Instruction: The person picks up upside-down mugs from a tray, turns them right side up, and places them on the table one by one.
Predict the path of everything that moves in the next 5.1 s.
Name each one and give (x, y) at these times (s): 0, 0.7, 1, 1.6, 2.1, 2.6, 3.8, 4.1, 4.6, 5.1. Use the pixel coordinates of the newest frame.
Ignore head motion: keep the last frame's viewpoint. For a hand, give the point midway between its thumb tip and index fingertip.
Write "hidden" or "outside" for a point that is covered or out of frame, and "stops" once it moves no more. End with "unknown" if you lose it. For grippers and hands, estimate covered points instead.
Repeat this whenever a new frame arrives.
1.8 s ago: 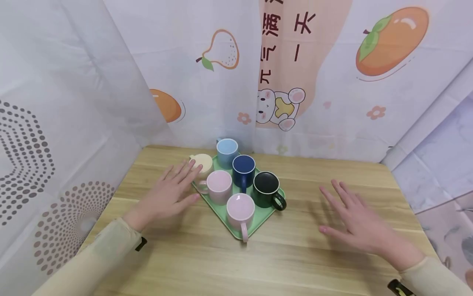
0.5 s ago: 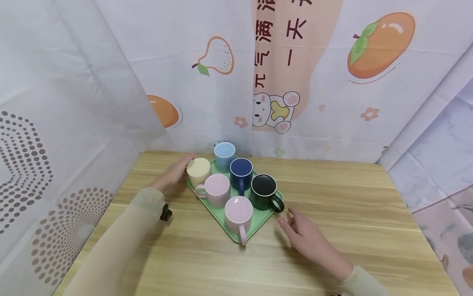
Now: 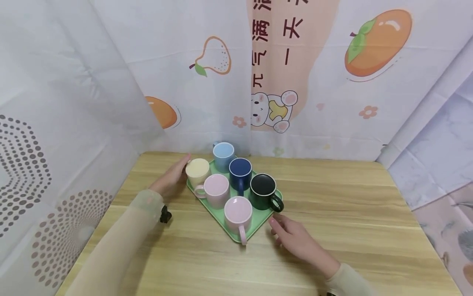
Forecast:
green rectangular tray: (234, 198) (234, 198) (235, 199) (238, 201) (244, 202) (252, 203) (260, 205) stops
black mug: (262, 191) (263, 192) (264, 191) (269, 190) (278, 189) (286, 186) (293, 182) stops
light blue mug: (224, 156) (224, 156) (224, 157) (225, 159) (227, 163) (230, 168) (233, 173) (233, 175) stops
left hand: (189, 161) (186, 166) (187, 167) (188, 173) (192, 181) (197, 190) (208, 200) (209, 203) (210, 204) (211, 206)
right hand: (269, 219) (265, 219) (267, 219) (275, 219) (288, 216) (297, 213) (305, 207) (306, 207) (305, 209) (307, 211)

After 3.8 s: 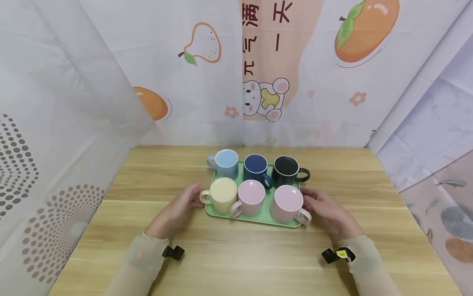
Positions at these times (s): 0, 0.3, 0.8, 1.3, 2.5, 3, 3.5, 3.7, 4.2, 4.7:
left hand: (202, 191) (203, 194) (204, 195) (205, 197) (211, 193) (216, 189) (225, 193) stops
right hand: (298, 195) (299, 195) (298, 197) (300, 199) (307, 189) (308, 175) (306, 168) (304, 168) (302, 173) (303, 175)

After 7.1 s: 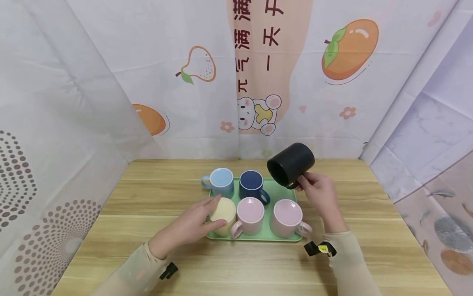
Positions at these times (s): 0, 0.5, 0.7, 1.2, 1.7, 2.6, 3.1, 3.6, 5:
black mug: (290, 164) (289, 164) (286, 164) (267, 163) (259, 161) (258, 158) (234, 150) (205, 149) (183, 160)
left hand: (221, 209) (223, 209) (227, 202) (255, 186) (262, 186) (252, 181) (227, 171) (197, 170) (175, 170)
right hand: (298, 179) (287, 185) (282, 188) (266, 190) (259, 190) (260, 191) (277, 205) (284, 212) (283, 214)

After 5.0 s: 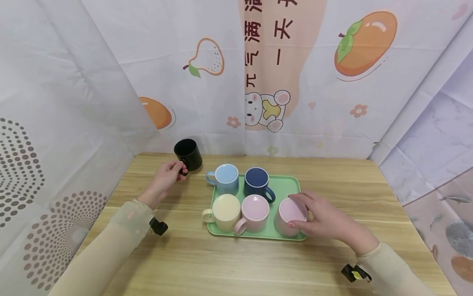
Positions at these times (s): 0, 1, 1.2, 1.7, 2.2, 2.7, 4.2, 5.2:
left hand: (180, 165) (182, 169) (183, 169) (182, 169) (178, 170) (184, 159) (212, 173) (199, 169)

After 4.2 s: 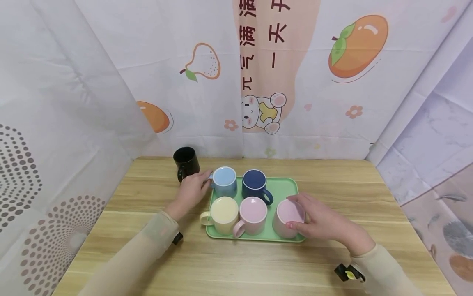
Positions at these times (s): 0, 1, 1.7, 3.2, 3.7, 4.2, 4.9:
light blue mug: (225, 181) (219, 174) (217, 162) (226, 152) (244, 153) (253, 153) (252, 156)
left hand: (210, 176) (197, 172) (198, 162) (237, 177) (247, 178) (253, 177) (252, 177)
right hand: (287, 215) (286, 214) (287, 215) (273, 189) (247, 175) (251, 174) (251, 178)

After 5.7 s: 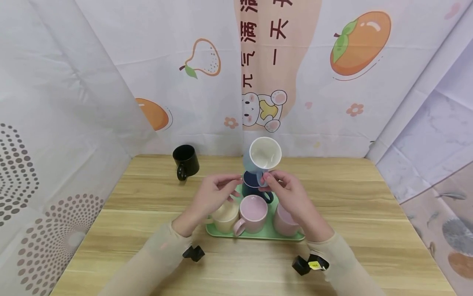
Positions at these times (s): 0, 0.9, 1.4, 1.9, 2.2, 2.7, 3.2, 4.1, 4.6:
light blue mug: (263, 157) (292, 159) (307, 158) (307, 161) (310, 160) (313, 161) (316, 162) stops
left hand: (239, 181) (226, 209) stops
right hand: (261, 180) (299, 176) (312, 173) (314, 172) (317, 171) (320, 171) (323, 171) stops

